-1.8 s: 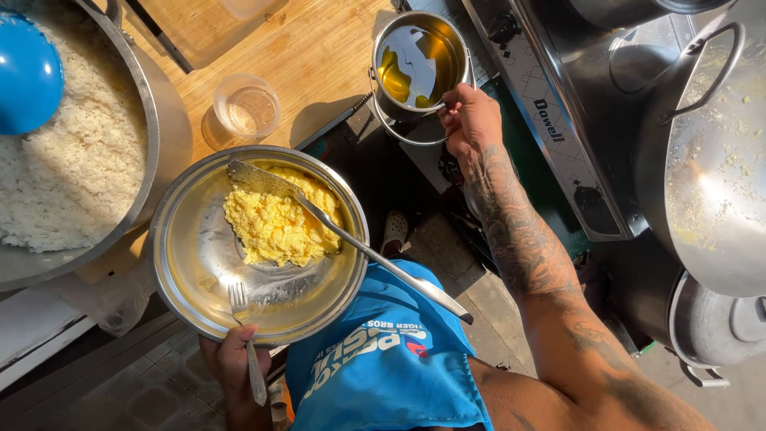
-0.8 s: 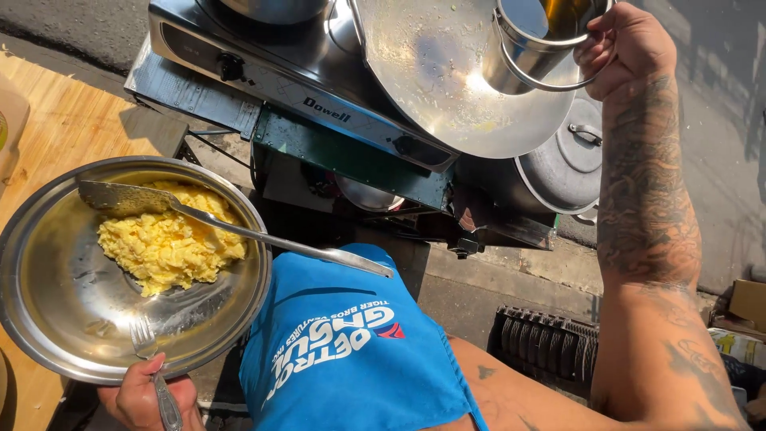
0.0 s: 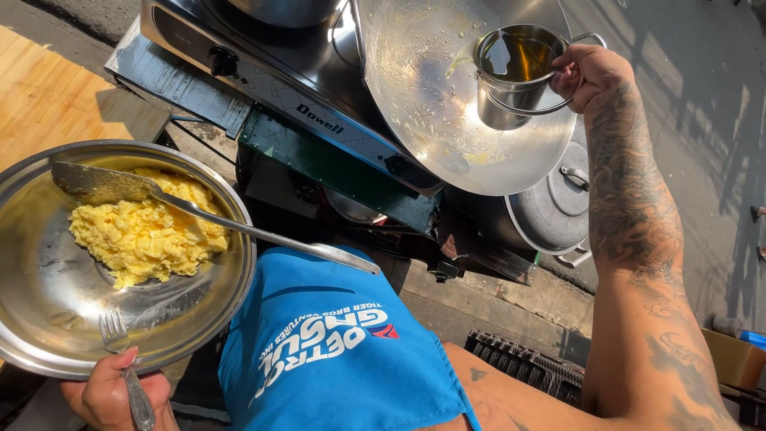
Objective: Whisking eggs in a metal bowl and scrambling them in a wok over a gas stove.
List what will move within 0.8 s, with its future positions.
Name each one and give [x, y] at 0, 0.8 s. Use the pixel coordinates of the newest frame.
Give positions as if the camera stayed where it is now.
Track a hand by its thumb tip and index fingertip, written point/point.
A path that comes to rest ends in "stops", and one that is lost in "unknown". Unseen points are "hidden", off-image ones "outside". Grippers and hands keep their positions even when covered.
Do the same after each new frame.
steel bowl of scrambled eggs: [116, 257] [112, 282]
long metal spatula: [215, 218] [203, 231]
metal fork: [126, 369] [138, 389]
small steel oil pot with wire handle: [517, 74] outside
left hand: [128, 355]/[102, 353] [146, 374]/[133, 371]
right hand: [557, 66]/[578, 63] outside

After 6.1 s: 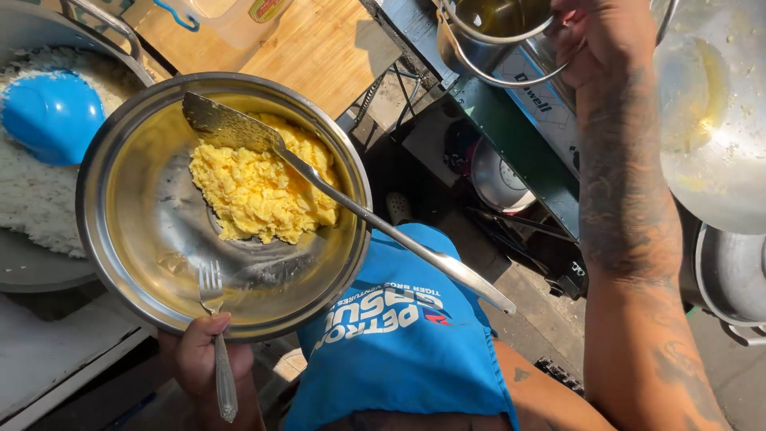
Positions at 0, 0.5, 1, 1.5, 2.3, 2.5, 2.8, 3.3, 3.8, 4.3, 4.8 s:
steel bowl of scrambled eggs: [224, 206] [194, 222] [150, 310] [238, 321] [319, 173] [307, 121] [296, 92] [290, 66] [264, 49] stops
long metal spatula: [341, 200] [290, 167] [216, 220] [286, 251] [376, 145] [361, 92] [349, 64] [328, 44] stops
metal fork: [219, 339] [212, 348] [238, 402] [302, 391] [325, 243] [311, 193] [292, 160] [271, 89] [271, 89] [283, 97] [289, 95]
small steel oil pot with wire handle: [497, 26] outside outside outside stops
small clear plastic cup: hidden [264, 82] [264, 82] [264, 82] [448, 116] [470, 120] [476, 121] [515, 91] [285, 155] [290, 201] [279, 215]
left hand: [226, 321]/[202, 302] [219, 332]/[197, 324] [238, 396]/[174, 390] [302, 380]/[255, 382] [328, 241]/[303, 236] [312, 185]/[290, 184] [297, 150]/[269, 138] [258, 124]/[250, 133] [260, 173]/[235, 151] [273, 221]/[246, 213] [259, 234]/[232, 226]
right hand: [532, 9]/[544, 1] [390, 11]/[400, 8] outside unknown

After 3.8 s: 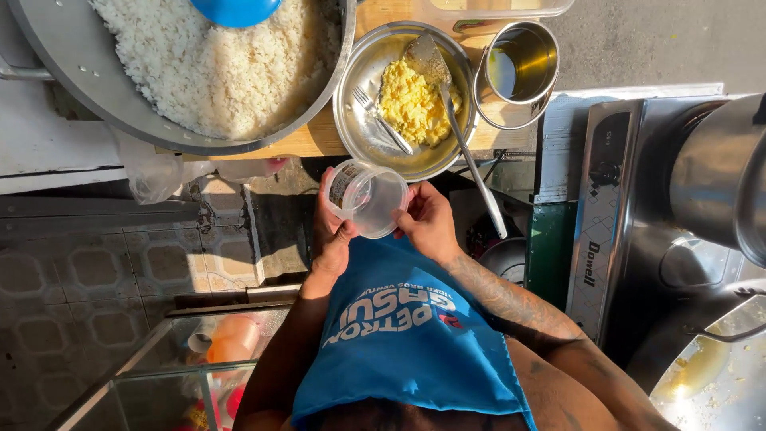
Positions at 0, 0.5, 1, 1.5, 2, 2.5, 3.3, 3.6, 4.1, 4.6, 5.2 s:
metal fork: [382, 120] [380, 118] [386, 119] hidden hidden hidden outside hidden hidden hidden outside
small clear plastic cup: [366, 199] [336, 219] [320, 227] [302, 250] [270, 272] [89, 273] outside outside outside outside outside
clear plastic box with blue clips and label: [493, 8] [493, 8] [493, 8] outside [320, 71] outside outside outside outside hidden hidden
left hand: [348, 223]/[327, 171] [316, 236]/[294, 209] [299, 243]/[276, 216] [289, 273]/[265, 248] [252, 299]/[243, 295] [52, 304]/[92, 298] outside outside outside outside outside
right hand: [395, 213]/[400, 206] [393, 143]/[403, 144] [393, 140]/[398, 141] outside unknown

